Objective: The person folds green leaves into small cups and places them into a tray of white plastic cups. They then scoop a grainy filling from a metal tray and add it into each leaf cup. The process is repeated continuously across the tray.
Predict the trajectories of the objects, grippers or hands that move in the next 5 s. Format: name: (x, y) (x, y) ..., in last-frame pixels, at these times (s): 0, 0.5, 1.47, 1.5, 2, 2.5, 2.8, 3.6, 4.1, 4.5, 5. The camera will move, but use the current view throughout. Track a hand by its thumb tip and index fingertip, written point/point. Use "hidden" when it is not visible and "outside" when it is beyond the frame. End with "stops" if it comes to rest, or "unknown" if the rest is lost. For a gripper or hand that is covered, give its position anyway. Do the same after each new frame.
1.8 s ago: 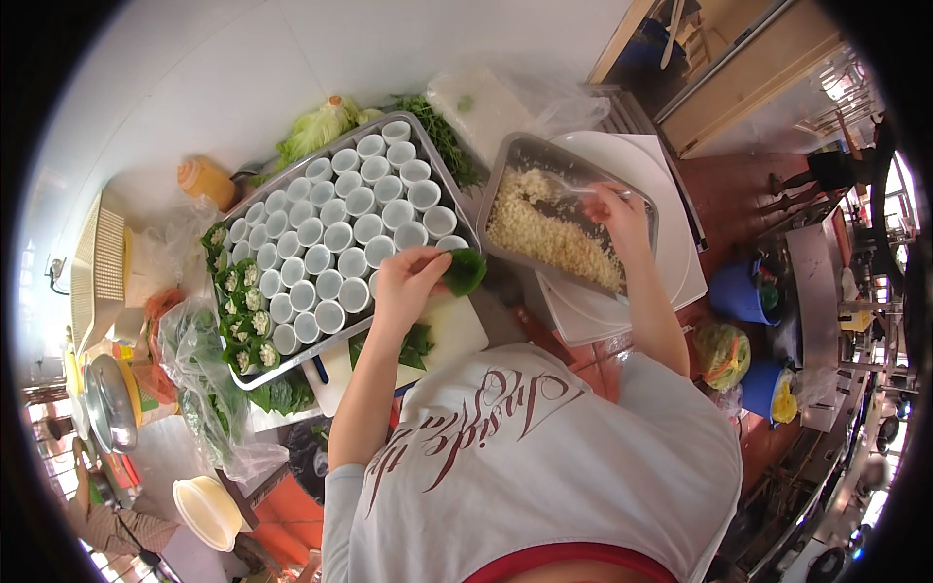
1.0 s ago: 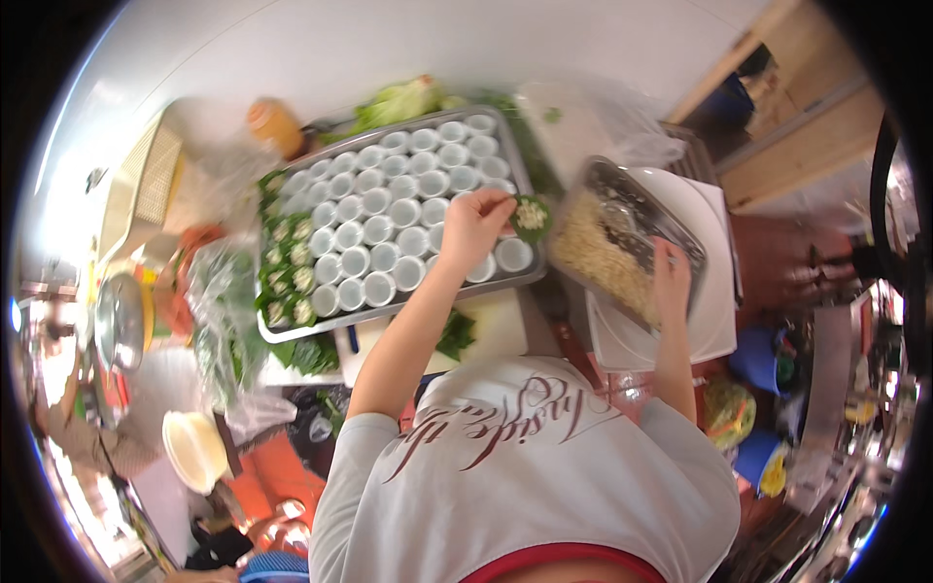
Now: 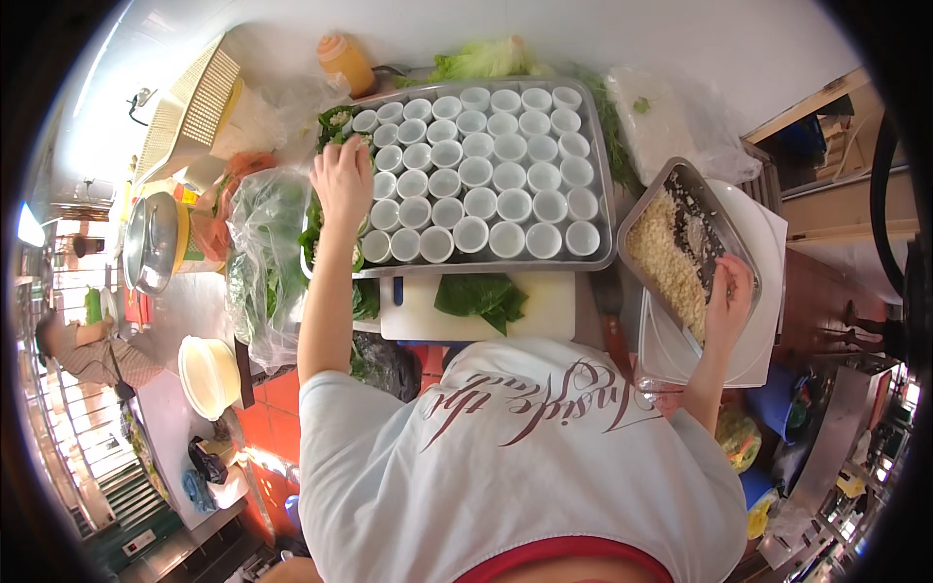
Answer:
green leaf: (478, 297) (478, 297) (503, 293) (504, 291) (517, 302) (551, 328) (525, 309) (567, 279) (666, 232) (649, 230) (654, 226)
left hand: (367, 154)/(360, 149) (457, 304)/(435, 292) (485, 309)/(470, 309) (488, 311)/(473, 310) (514, 313)/(513, 281) (544, 306)/(548, 296) (522, 289)/(524, 280) (560, 257)/(558, 255) (650, 218)/(647, 214) (637, 213)/(635, 208) (639, 210)/(636, 206)
right hand: (720, 268)/(720, 261) (659, 255)/(657, 249) (528, 301)/(517, 285) (529, 297)/(519, 283) (535, 303)/(538, 291) (574, 311)/(581, 273) (712, 289)/(723, 269) (730, 258)/(722, 252) (735, 288)/(734, 271) (718, 271)/(715, 260) (729, 279)/(731, 265)

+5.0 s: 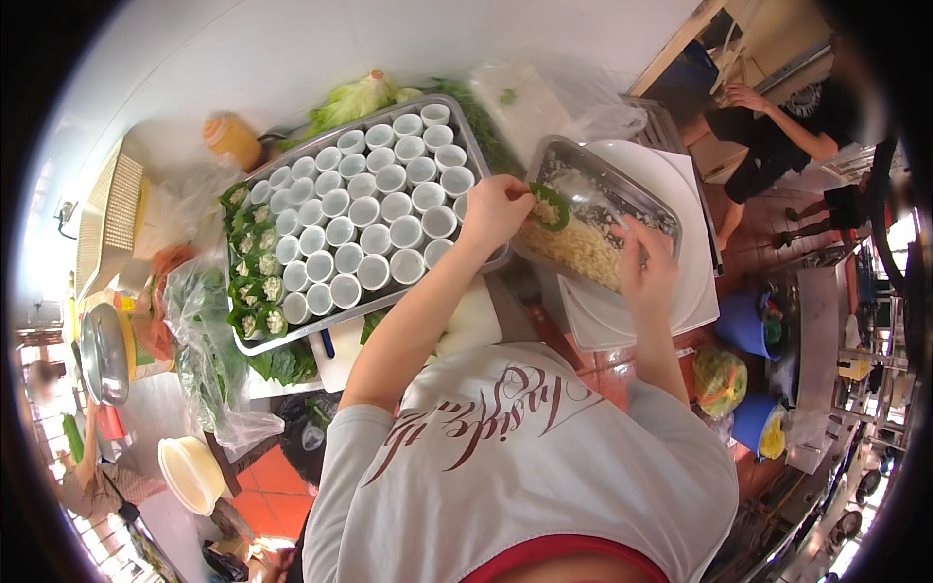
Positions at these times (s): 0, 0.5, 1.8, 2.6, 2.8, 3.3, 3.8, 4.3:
metal spoon: (605, 219) (605, 216) (578, 213) stops
green leaf: (547, 207) (286, 184) (263, 191) stops
green leaf: hidden (403, 330) (403, 330) (407, 330) (416, 331) (430, 312) (418, 309) (421, 303)
left hand: (529, 197)/(526, 195) (276, 185)/(279, 183) (388, 340)/(373, 336) (404, 334)/(405, 332) (423, 337)/(417, 332) (417, 332)/(412, 323) (413, 315)/(411, 297) (424, 303)/(416, 284)
right hand: (636, 231)/(634, 216) (647, 236)/(648, 226) (554, 234)/(549, 226) (426, 344)/(419, 331) (437, 331)/(429, 325) (446, 307)/(445, 302) (441, 321)/(437, 306) (457, 313)/(440, 297)

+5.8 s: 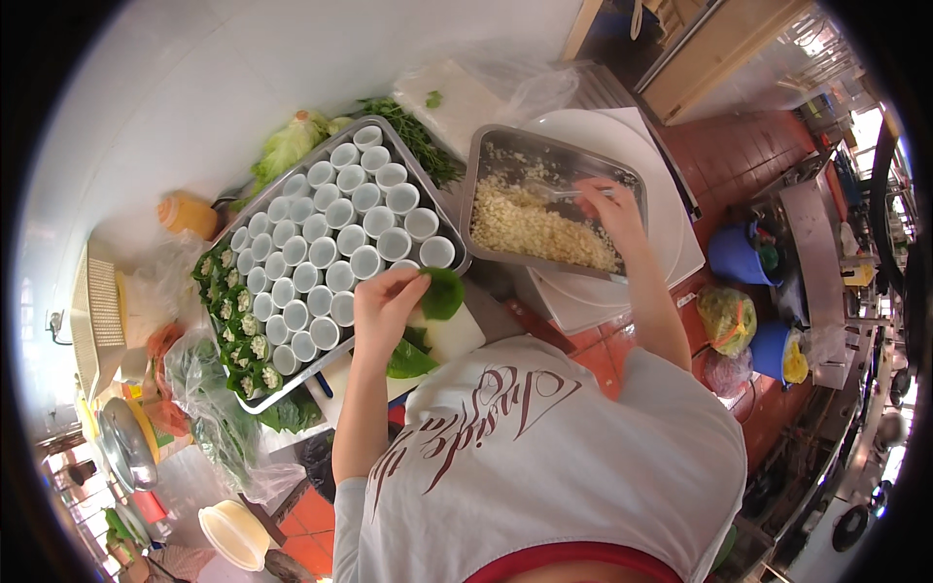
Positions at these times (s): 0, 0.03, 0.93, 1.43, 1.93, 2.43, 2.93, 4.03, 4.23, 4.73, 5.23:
metal spoon: (566, 194) (558, 191) (584, 186) (575, 189) (564, 215) (564, 215) (564, 215) (580, 208) (587, 217) (607, 190) (539, 187)
green leaf: (440, 293) (444, 285) (496, 205) (284, 360) stops
green leaf: (410, 359) (410, 359) (410, 359) (410, 359) (410, 359) (399, 359) (406, 335) (435, 340) (428, 339) (413, 340) (460, 269)
left hand: (423, 280)/(425, 277) (427, 272)/(429, 269) (471, 204)/(472, 200) (272, 363)/(270, 360) (329, 362)/(317, 356) (408, 359)/(380, 348) (384, 342)/(384, 331) (424, 326)/(425, 323) (418, 322)/(417, 324) (408, 321)/(411, 324) (448, 258)/(451, 259)
right hand: (586, 187)/(578, 187) (579, 183)/(572, 185) (614, 200)/(610, 186) (616, 181)/(623, 168) (520, 232)/(515, 222) (443, 321)/(433, 309) (418, 329)/(407, 318) (591, 228)/(594, 206) (599, 233)/(600, 214) (626, 199)/(625, 195) (559, 186)/(556, 184)

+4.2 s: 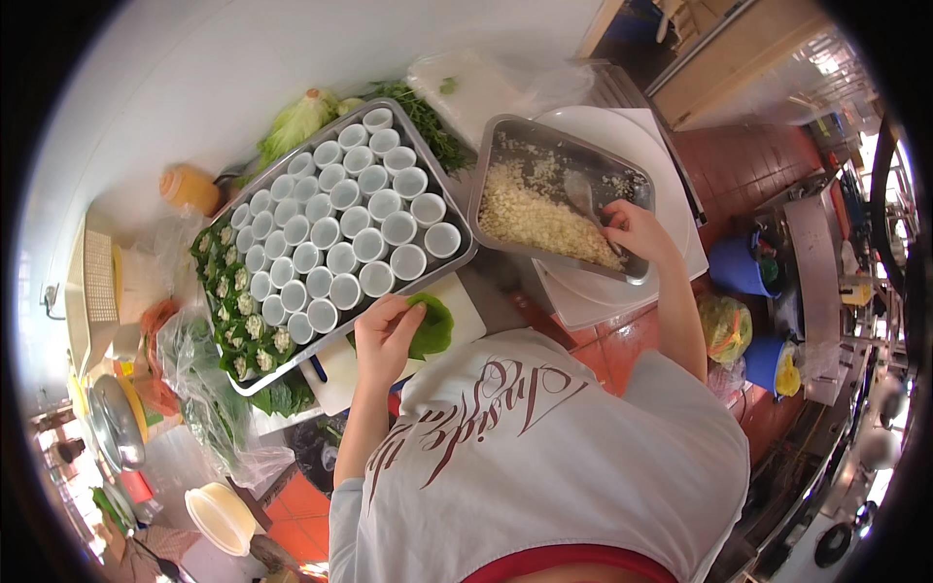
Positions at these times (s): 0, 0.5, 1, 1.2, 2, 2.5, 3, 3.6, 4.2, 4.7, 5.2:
metal spoon: (595, 214) (616, 189) (549, 180) (578, 175) (574, 187) (560, 185) (549, 193) stops
green leaf: (429, 326) (413, 326) (465, 257) (500, 209) (333, 238) (265, 282) (259, 287) stops
green leaf: hidden hidden hidden hidden (385, 342) (385, 342) (385, 342) (390, 338) (400, 328) (427, 319) (448, 301)
left hand: (420, 309)/(419, 310) (409, 307)/(412, 310) (454, 244)/(457, 247) (482, 204)/(483, 208) (315, 241)/(324, 242) (255, 283)/(252, 282) (356, 338)/(350, 336) (394, 359)/(395, 345) (396, 334)/(371, 309) (429, 320)/(424, 303) (428, 294)/(426, 286)
right hand: (605, 231)/(607, 213) (634, 199)/(634, 195) (569, 181)/(565, 179) (603, 180)/(596, 178) (609, 192)/(609, 184) (597, 182)/(595, 177) (565, 196)/(566, 197) (490, 265)/(479, 257) (431, 320)/(412, 308) (441, 310)/(439, 292) (458, 314)/(447, 274)

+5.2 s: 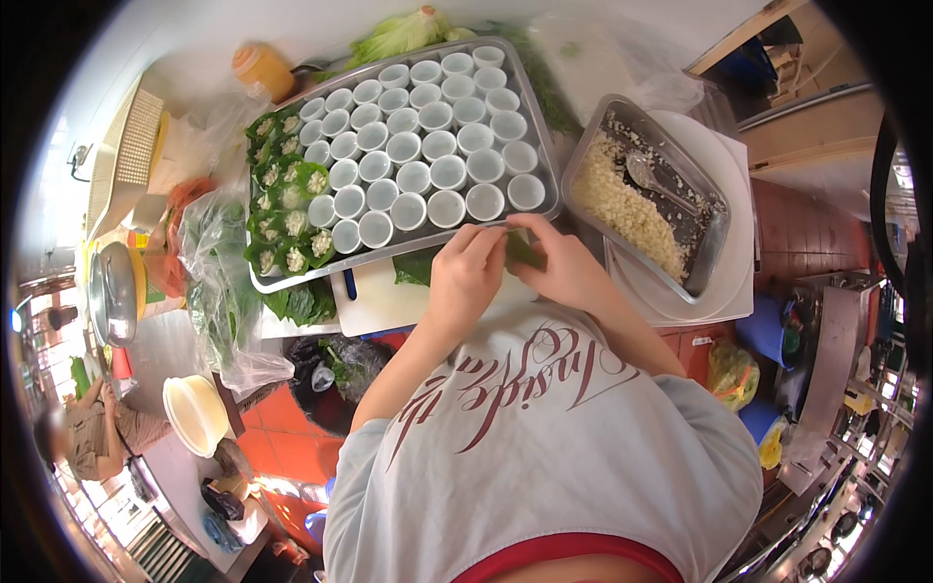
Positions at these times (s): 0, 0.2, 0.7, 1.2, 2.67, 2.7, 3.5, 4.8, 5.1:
metal spoon: (659, 185) (642, 172) (662, 180) (642, 161) (670, 192) (670, 190) stops
green leaf: (522, 252) (511, 243) (515, 241) (537, 213) (323, 204) (322, 206) stops
left hand: (499, 240)/(500, 230) (490, 234)/(488, 225) (496, 233)/(496, 229) (514, 207)/(515, 209) (311, 212)/(313, 209) (310, 213)/(309, 210) (307, 215)/(309, 214) (423, 296)/(416, 281) (432, 281)/(431, 275)
right hand: (522, 269)/(523, 226) (634, 201)/(643, 175) (692, 198)/(689, 190) (678, 161)/(664, 159) (704, 190)/(716, 177) (703, 188)/(715, 175) (673, 190)/(670, 178) (454, 272)/(454, 274) (455, 281)/(453, 281)

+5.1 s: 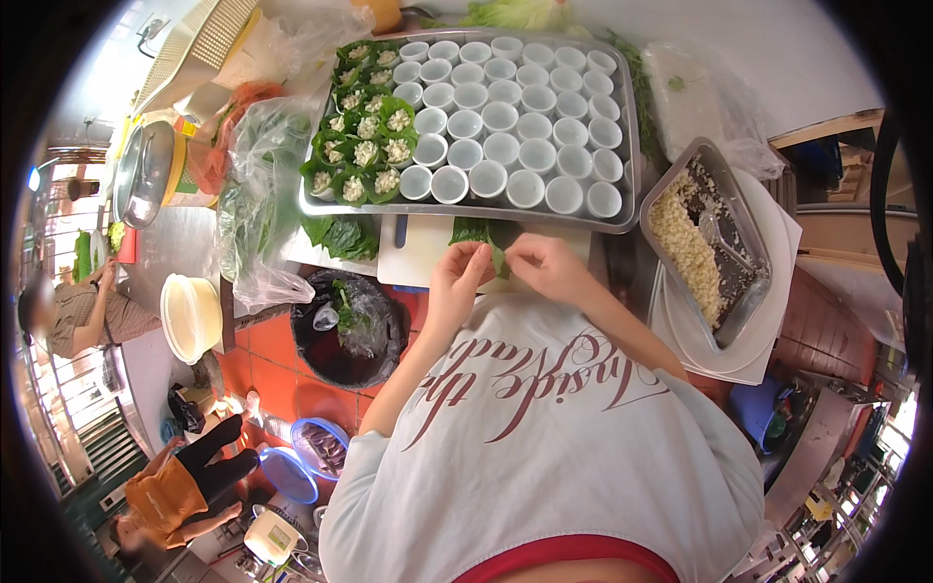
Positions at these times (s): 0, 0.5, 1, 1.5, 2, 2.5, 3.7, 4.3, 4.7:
metal spoon: (722, 242) (722, 242) (722, 242) (722, 242) (722, 242) (718, 241) (716, 201) (749, 232) (743, 243)
green leaf: (496, 258) (513, 249) (526, 248) (543, 243) (577, 270) (568, 237) (647, 164) (686, 192) (685, 191)
left hand: (486, 254)/(486, 248) (476, 259)/(465, 236) (497, 237)/(502, 225) (536, 238)/(541, 219) (569, 245)/(570, 235) (552, 222)/(550, 219) (627, 160)/(624, 167) (665, 186)/(662, 189) (660, 182)/(658, 187)
right hand: (510, 261)/(507, 260) (538, 249)/(534, 254) (540, 244)/(534, 217) (562, 248)/(559, 226) (660, 239)/(679, 207) (734, 279)/(735, 268) (745, 221)/(735, 213) (778, 263)/(771, 250) (757, 261)/(761, 251)

